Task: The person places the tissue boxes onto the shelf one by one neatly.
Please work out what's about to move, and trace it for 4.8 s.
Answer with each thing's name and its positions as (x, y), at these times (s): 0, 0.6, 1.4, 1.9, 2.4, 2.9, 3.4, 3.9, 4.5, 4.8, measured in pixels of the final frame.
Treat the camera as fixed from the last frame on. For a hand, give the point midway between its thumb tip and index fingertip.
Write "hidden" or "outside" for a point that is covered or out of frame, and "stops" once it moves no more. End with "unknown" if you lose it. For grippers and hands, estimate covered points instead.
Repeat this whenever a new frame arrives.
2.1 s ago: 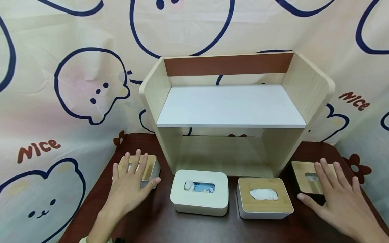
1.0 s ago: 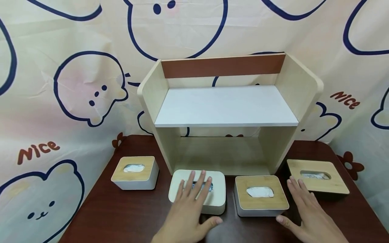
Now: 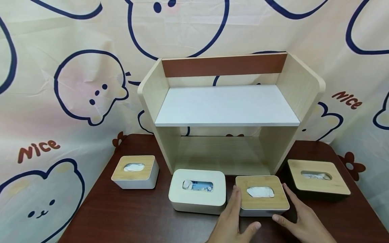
white tissue box with wooden lid: (261, 196) (262, 196) (261, 196) (263, 187) (262, 172) (256, 165) (253, 161) (252, 159) stops
left hand: (246, 202) (239, 198) (238, 198) (239, 190) (240, 175) (234, 168) (233, 163) (232, 160) stops
right hand: (274, 197) (274, 199) (276, 201) (277, 192) (277, 176) (270, 169) (267, 164) (265, 162) stops

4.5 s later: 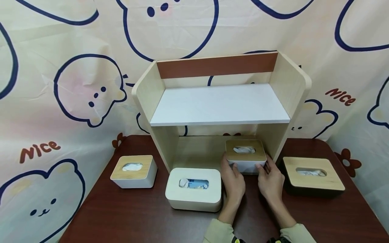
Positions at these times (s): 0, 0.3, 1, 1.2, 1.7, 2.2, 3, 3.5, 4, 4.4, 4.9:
cream rounded tissue box: (193, 188) (193, 188) (193, 188) (193, 188) (193, 188) (193, 188) (193, 188) (194, 189) (194, 189) (194, 184) (194, 172)
left hand: (227, 157) (227, 157) (231, 150) (230, 149) (210, 158) (181, 168) (171, 184) (171, 189) (169, 189) (169, 186) (168, 176)
right hand: (258, 158) (258, 158) (260, 158) (258, 157) (242, 164) (225, 175) (211, 189) (211, 191) (212, 191) (213, 186) (214, 174)

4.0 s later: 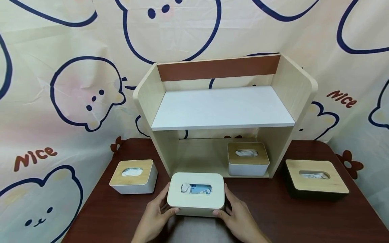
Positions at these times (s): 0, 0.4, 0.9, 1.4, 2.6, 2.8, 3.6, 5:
cream rounded tissue box: (196, 194) (197, 189) (196, 176) (197, 164) (197, 158) stops
left hand: (171, 194) (171, 191) (170, 181) (171, 169) (173, 161) (173, 161) (173, 162) (146, 177)
right hand: (215, 196) (216, 191) (217, 178) (217, 166) (214, 159) (214, 159) (214, 160) (187, 176)

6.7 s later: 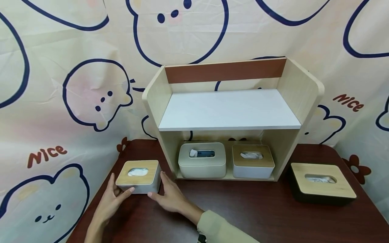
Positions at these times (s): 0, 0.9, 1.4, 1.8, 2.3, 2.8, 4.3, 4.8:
white tissue box with light wooden lid: (139, 177) (142, 183) (147, 186) (156, 186) (174, 181) (190, 174) (189, 132) (186, 114)
left hand: (119, 179) (122, 192) (124, 199) (134, 197) (152, 189) (167, 180) (160, 137) (159, 116)
right hand: (151, 182) (153, 188) (161, 185) (172, 185) (190, 182) (206, 176) (211, 133) (205, 114)

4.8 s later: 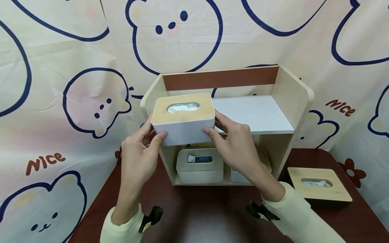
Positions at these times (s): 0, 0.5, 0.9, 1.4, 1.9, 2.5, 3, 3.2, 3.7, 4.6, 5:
white tissue box with light wooden lid: (184, 119) (184, 110) stops
left hand: (157, 121) (158, 110) (158, 108) (159, 109) (161, 109) (162, 129) (187, 153) (195, 160) (228, 173) (280, 192) (295, 197)
right hand: (201, 119) (200, 109) (198, 107) (199, 107) (200, 109) (208, 127) (223, 152) (230, 161) (259, 177) (327, 184) (337, 193)

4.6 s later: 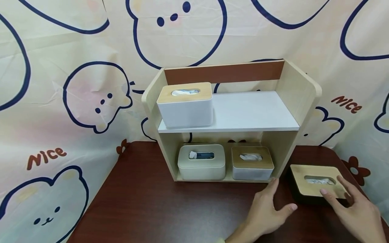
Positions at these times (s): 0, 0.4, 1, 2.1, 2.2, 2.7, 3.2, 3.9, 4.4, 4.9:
black tissue box with wooden lid: (321, 184) (321, 184) (322, 185) (325, 190) (326, 190) (322, 192) (309, 190) (275, 182) (251, 175) (246, 171)
left hand: (283, 190) (298, 195) (297, 192) (297, 190) (296, 190) (292, 191) (278, 192) (245, 186) (222, 180) (213, 177)
right hand: (330, 182) (340, 192) (340, 191) (351, 198) (352, 198) (351, 200) (336, 197) (295, 187) (270, 182) (265, 178)

